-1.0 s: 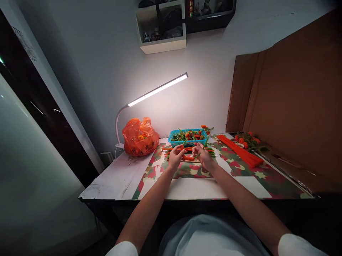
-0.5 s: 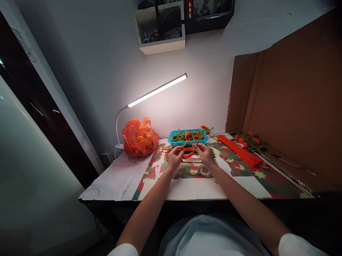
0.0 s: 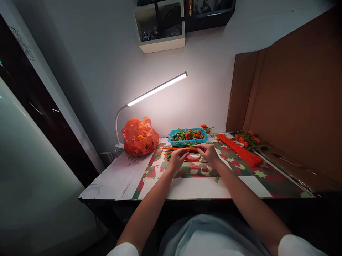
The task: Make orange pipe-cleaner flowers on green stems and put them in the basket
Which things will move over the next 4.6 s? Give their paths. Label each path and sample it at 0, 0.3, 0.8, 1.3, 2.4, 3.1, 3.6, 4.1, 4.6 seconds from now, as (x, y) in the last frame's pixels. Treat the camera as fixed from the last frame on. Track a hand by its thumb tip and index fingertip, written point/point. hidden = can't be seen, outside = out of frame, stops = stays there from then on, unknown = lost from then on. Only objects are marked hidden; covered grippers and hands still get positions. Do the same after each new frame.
orange pipe-cleaner flower on green stem: (190, 149) (190, 152) (190, 153) (192, 156) (189, 152) stops

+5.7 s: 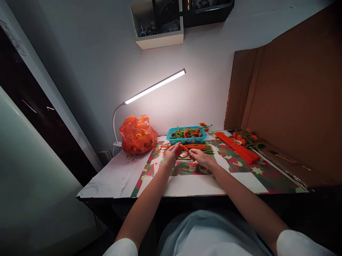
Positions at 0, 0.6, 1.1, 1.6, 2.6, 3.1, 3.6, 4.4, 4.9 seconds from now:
orange pipe-cleaner flower on green stem: (184, 151) (180, 152) (180, 154) (184, 160) (184, 163) (186, 157) (181, 150) stops
left hand: (179, 144)/(180, 143) (166, 141)/(168, 141) (171, 141)/(172, 141) (176, 142)/(176, 144) (162, 140)/(163, 142) (186, 148)/(189, 149) (175, 141)/(178, 143) (170, 139)/(173, 141) (185, 148)/(184, 148)
right hand: (188, 152)/(190, 157) (187, 154)/(188, 159) (188, 149)/(185, 150) (180, 154)/(180, 157) (180, 160)/(179, 164) (184, 152)/(182, 153) (184, 154)/(186, 159) stops

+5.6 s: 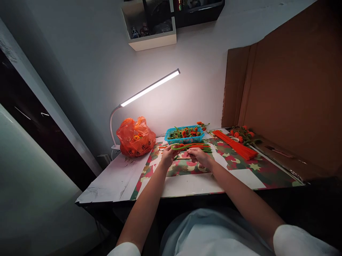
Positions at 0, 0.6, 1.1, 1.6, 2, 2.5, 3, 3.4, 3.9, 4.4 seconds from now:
orange pipe-cleaner flower on green stem: (178, 151) (180, 149) (182, 148) (184, 149) (186, 151) (184, 150) (182, 153) (181, 153) (183, 153) (186, 153)
left hand: (178, 146)/(177, 145) (179, 145)/(179, 144) (180, 146)/(179, 145) (181, 146)/(185, 150) (187, 150)/(190, 149) (183, 147)/(186, 147) (184, 147)/(183, 152) (183, 148)/(183, 150) (184, 146)/(185, 151) (187, 153)/(188, 148)
right hand: (186, 151)/(188, 157) (187, 148)/(187, 149) (189, 145)/(186, 147) (187, 148)/(187, 151) (185, 151)/(187, 155) (190, 148)/(188, 142) (184, 155)/(181, 157) (189, 152)/(185, 152) (184, 153)/(182, 151) (188, 152)/(188, 154)

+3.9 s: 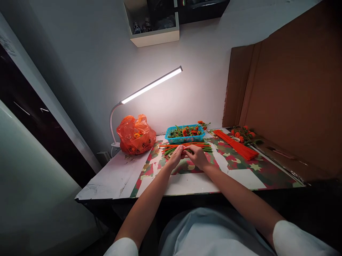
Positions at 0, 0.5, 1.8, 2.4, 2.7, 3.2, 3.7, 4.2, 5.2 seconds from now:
left hand: (184, 145)/(185, 150) (188, 152)/(189, 147) (188, 150)/(189, 145) (191, 155)/(190, 151) (190, 152)/(187, 150) (188, 151)/(188, 150) (191, 153)/(190, 154) (193, 156)/(192, 155) (189, 148)/(187, 151)
right hand: (185, 151)/(183, 150) (189, 151)/(188, 153) (188, 151)/(191, 153) (189, 153)/(192, 155) (192, 149)/(192, 147) (188, 149)/(189, 150) (188, 156)/(191, 158) (188, 158)/(189, 159) (192, 151)/(192, 154)

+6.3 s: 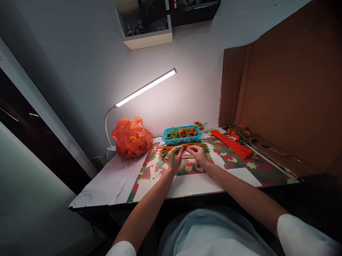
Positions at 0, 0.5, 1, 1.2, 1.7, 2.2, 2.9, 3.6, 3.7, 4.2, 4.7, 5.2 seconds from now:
left hand: (184, 147)/(184, 148) (185, 148)/(185, 149) (185, 148)/(187, 148) (185, 148)/(184, 148) (188, 153)/(189, 154) (183, 148)/(185, 144) (188, 153)/(186, 149) (186, 150)/(185, 152) (187, 151)/(186, 152) (187, 152)/(187, 152) (186, 149)/(185, 151) (186, 150)/(184, 151)

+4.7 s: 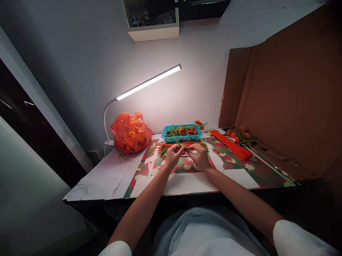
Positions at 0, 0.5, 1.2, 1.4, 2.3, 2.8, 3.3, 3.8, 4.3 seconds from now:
left hand: (185, 147)/(184, 150) (185, 148)/(184, 149) (185, 148)/(183, 147) (185, 148)/(184, 145) (182, 146)/(181, 148) (176, 144)/(176, 146) (184, 149)/(181, 151) (185, 148)/(184, 152) (183, 147)/(181, 150)

